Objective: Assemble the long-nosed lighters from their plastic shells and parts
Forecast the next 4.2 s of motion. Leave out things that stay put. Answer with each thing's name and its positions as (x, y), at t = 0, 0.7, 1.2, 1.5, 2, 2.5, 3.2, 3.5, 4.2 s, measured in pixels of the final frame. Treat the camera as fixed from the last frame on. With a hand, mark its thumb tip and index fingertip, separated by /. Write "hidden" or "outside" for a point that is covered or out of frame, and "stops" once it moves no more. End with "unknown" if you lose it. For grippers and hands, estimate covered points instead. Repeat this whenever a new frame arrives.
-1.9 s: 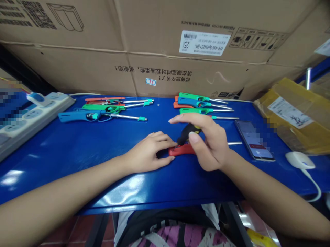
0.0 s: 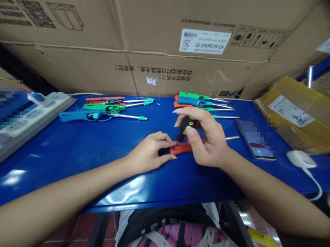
red long-nosed lighter: (188, 148) (190, 145) (175, 134) (184, 126) (196, 118) (201, 117) stops
black and yellow screwdriver: (185, 128) (196, 113) (185, 137) (194, 130) (203, 114) (189, 119) (184, 132) (184, 134) (185, 124)
blue lighter shell half: (81, 115) (81, 115) (81, 115) (81, 115) (79, 117) (125, 155) (165, 153) (177, 162) (172, 140)
blue lighter shell half: (84, 118) (84, 118) (84, 118) (84, 118) (80, 121) (136, 134) (176, 148) (187, 156) (178, 157)
metal nozzle tube with wires: (128, 117) (128, 117) (128, 117) (132, 118) (137, 120) (168, 140) (209, 151) (207, 153) (206, 151)
teal plastic trigger: hidden hidden hidden hidden hidden (135, 132) (175, 146) (187, 153) (187, 147)
left hand: (177, 157)/(179, 149) (173, 155)/(178, 144) (162, 143)/(168, 133) (147, 130)/(154, 120) (131, 119)/(136, 120) (135, 142)/(152, 128) (151, 149)/(163, 144) (163, 162)/(174, 152) (168, 141)/(168, 145)
right hand: (187, 131)/(175, 114) (186, 120)/(186, 96) (181, 141)/(175, 131) (191, 131)/(183, 123) (200, 115)/(192, 107) (187, 123)/(184, 115) (180, 135)/(177, 132) (190, 135)/(180, 131) (189, 138)/(181, 136)

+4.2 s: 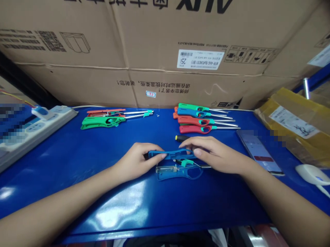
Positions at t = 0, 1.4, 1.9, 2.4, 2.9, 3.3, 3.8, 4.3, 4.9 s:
blue lighter shell half: (171, 154) (180, 188) (177, 173) (177, 173) (177, 173) (177, 173) (177, 173) (177, 173) (173, 170)
blue lighter shell half: (178, 173) (176, 161) (175, 160) (174, 160) (176, 157) (177, 156) (172, 147) (173, 143) (173, 143)
metal nozzle tube with wires: (207, 167) (198, 163) (198, 155) (197, 153) (197, 150) (197, 148) (197, 155) (199, 157) (202, 156)
clear gas cartridge: (167, 169) (163, 156) (164, 154) (166, 160) (162, 155) (162, 155) (158, 148) (160, 145) (167, 155)
teal plastic trigger: (187, 163) (182, 153) (179, 147) (178, 147) (186, 147) (186, 146) (182, 157) stops
left hand: (166, 155)/(167, 159) (165, 158)/(168, 155) (165, 157)/(168, 154) (167, 161)/(171, 158) (165, 159)/(169, 151) (167, 160)/(172, 153) (162, 152)/(163, 145) (161, 147)/(164, 144) (167, 169)/(167, 161)
right hand: (189, 153)/(180, 150) (192, 165)/(197, 168) (184, 159)/(184, 151) (182, 159)/(185, 163) (187, 152)/(183, 145) (191, 147)/(192, 146) (189, 154)/(190, 155) (193, 149)/(186, 146) (195, 153)/(198, 151)

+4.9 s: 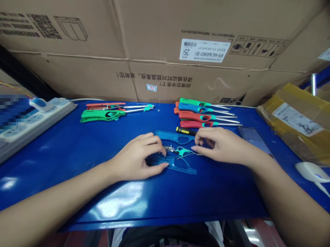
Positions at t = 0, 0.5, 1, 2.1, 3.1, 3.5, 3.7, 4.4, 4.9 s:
blue lighter shell half: (173, 164) (173, 159) (172, 154) (172, 154) (171, 154) (173, 159) (172, 159) (172, 157) (172, 156)
metal nozzle tube with wires: (202, 152) (204, 149) (202, 149) (206, 149) (205, 151) (199, 160) (199, 160) (205, 156) (205, 156)
teal plastic trigger: (183, 152) (178, 148) (180, 161) (179, 151) (179, 151) (180, 156) (183, 148) (188, 146) (188, 146)
right hand: (195, 148)/(198, 146) (198, 151)/(199, 150) (197, 154)/(197, 152) (200, 151)/(197, 152) (196, 153)/(194, 154) (188, 156)/(188, 158) (192, 148)/(192, 150) (200, 157)/(202, 162) (199, 157)/(201, 161)

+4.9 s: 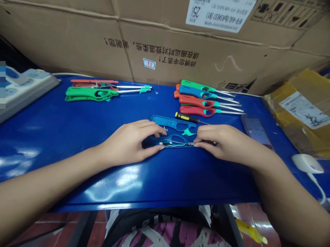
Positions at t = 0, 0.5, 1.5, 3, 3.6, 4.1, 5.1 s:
metal nozzle tube with wires: (204, 143) (204, 144) (198, 142) (198, 142) (199, 145) (204, 141) (196, 144)
left hand: (162, 146)/(165, 136) (162, 146)/(166, 135) (161, 145)/(164, 140) (161, 145)/(164, 141) (161, 145)/(163, 143) (162, 145)/(163, 144) (163, 141)/(169, 137)
right hand: (197, 144)/(198, 148) (197, 144)/(198, 149) (189, 144)/(186, 143) (189, 142)/(187, 144) (192, 151)/(186, 150) (191, 141)/(190, 141) (187, 148)/(182, 146)

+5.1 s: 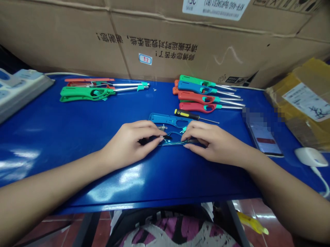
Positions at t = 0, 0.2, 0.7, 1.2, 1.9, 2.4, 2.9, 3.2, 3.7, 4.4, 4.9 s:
metal nozzle tube with wires: (197, 141) (197, 142) (194, 144) (196, 144) (224, 140) (224, 140) (224, 140) (224, 140) (224, 140) (196, 143) (195, 143)
teal plastic trigger: (184, 130) (184, 130) (184, 130) (184, 130) (187, 128) (183, 131) (177, 138) (174, 139) stops
right hand: (188, 146)/(182, 143) (186, 147)/(183, 145) (181, 148)/(185, 145) (185, 146)/(183, 147) (190, 133)/(189, 125) (184, 132)/(185, 131) (177, 137)/(174, 135) (175, 138)/(173, 136) (174, 138)/(174, 136) (184, 143)/(181, 144) (183, 142)/(182, 144)

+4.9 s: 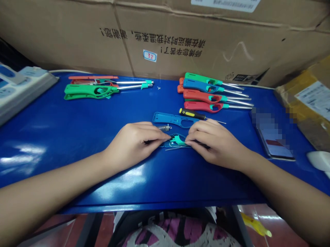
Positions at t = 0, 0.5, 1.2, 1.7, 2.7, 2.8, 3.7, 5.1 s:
left hand: (165, 140)/(172, 141) (165, 141)/(172, 139) (165, 144)/(174, 140) (166, 144)/(176, 141) (165, 145)/(177, 138) (164, 146)/(178, 141) (167, 152)/(177, 143) (166, 147)/(172, 138)
right hand: (188, 143)/(188, 145) (187, 145)/(188, 148) (187, 147)/(185, 149) (187, 148)/(186, 151) (187, 146)/(182, 149) (188, 146)/(182, 148) (190, 149)/(184, 149) (199, 138)/(194, 140)

